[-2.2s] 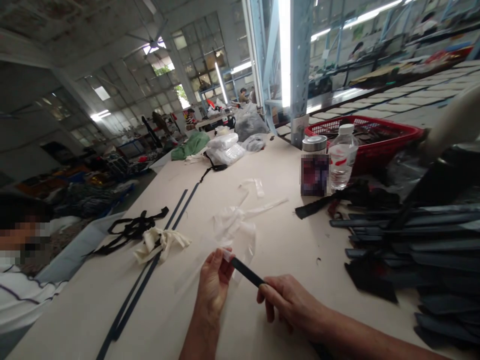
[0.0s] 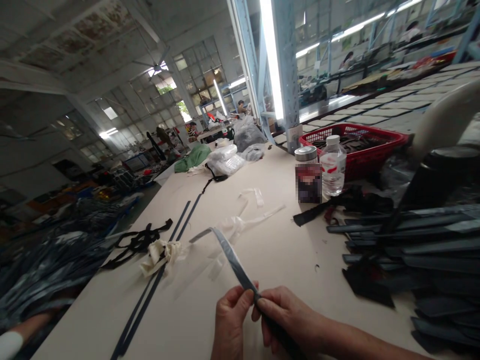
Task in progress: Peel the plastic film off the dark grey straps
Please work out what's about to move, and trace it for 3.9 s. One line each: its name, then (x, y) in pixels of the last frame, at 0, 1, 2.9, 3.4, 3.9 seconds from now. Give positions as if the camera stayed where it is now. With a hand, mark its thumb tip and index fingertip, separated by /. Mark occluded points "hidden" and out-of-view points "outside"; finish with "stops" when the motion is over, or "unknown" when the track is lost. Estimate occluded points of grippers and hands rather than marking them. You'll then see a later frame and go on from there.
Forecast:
dark grey strap: (247, 283) (225, 261) hidden (205, 256) (271, 282)
clear plastic sleeve: (229, 252) (217, 244) hidden (201, 243) (272, 286)
left hand: (247, 285)/(250, 281) (238, 279)/(241, 274) unknown
right hand: (254, 300)/(253, 322) (253, 313)/(255, 342) (262, 343)/(241, 325) unknown

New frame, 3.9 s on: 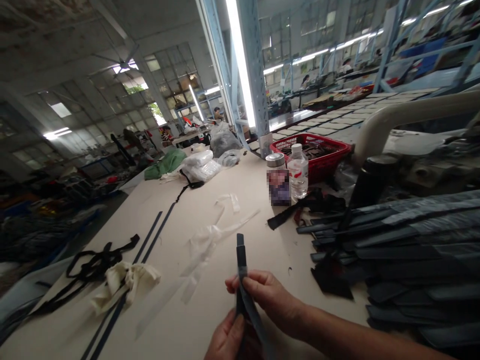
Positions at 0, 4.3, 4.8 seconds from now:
clear plastic sleeve: (247, 300) outside hidden

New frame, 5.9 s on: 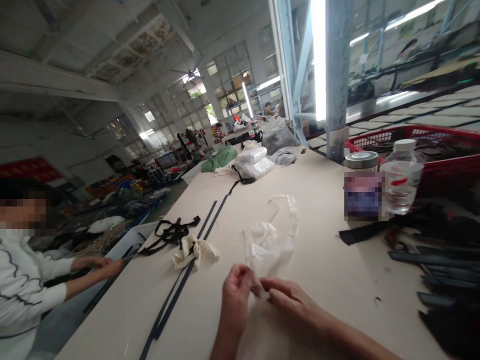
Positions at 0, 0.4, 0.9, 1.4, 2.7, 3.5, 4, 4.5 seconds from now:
cream fabric strip: (194, 252) (194, 252) (192, 248) (189, 230) outside outside outside outside
clear plastic sleeve: (259, 285) (284, 277) (296, 255) (292, 262) outside stops
left hand: (250, 266)/(251, 275) (279, 286)/(276, 286) (216, 254)/(212, 249) (181, 217)/(184, 220) outside outside outside outside
right hand: (267, 289)/(258, 292) (275, 270)/(262, 270) (279, 257)/(275, 266) (276, 265)/(271, 266) (269, 274)/(270, 292) outside outside outside

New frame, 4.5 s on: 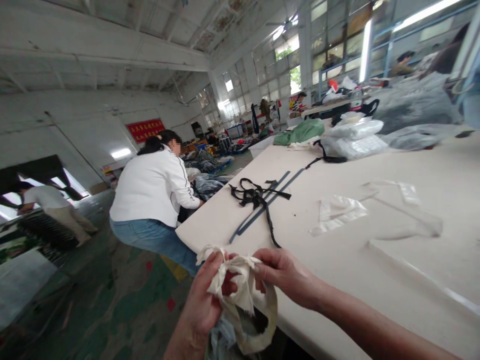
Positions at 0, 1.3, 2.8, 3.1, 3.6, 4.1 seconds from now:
cream fabric strip: (240, 282) (245, 282) (284, 292) (290, 294) (305, 302) (254, 242)
left hand: (224, 255)/(228, 256) (242, 260)/(250, 265) (279, 271)/(272, 248) (281, 281)/(283, 278) (279, 293)/(282, 323) (192, 268)/(194, 274)
right hand: (249, 264)/(252, 276) (250, 300)/(254, 310) (297, 288)/(280, 257) (299, 265)/(304, 280) (316, 258)/(309, 263) (371, 226)/(360, 229)

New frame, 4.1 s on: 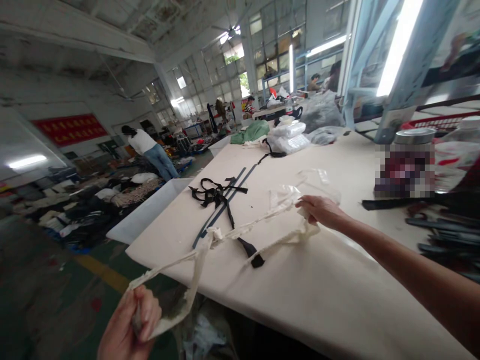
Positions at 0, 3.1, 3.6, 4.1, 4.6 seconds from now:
cream fabric strip: (214, 240) (129, 201) (172, 210) (188, 212) (188, 212)
left hand: (142, 290)/(147, 296) (119, 185)/(120, 192) (183, 202)/(179, 196) unknown

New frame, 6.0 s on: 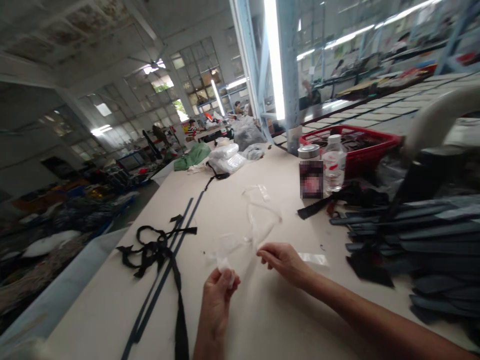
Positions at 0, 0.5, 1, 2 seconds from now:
dark grey strap: (164, 261) (164, 261) (164, 261) (180, 326)
left hand: (233, 269)/(233, 274) (245, 271)/(249, 274) (230, 257)/(238, 262) (230, 258)/(230, 258)
right hand: (259, 253)/(260, 261) (252, 256)/(249, 269) (162, 306)/(156, 307) outside

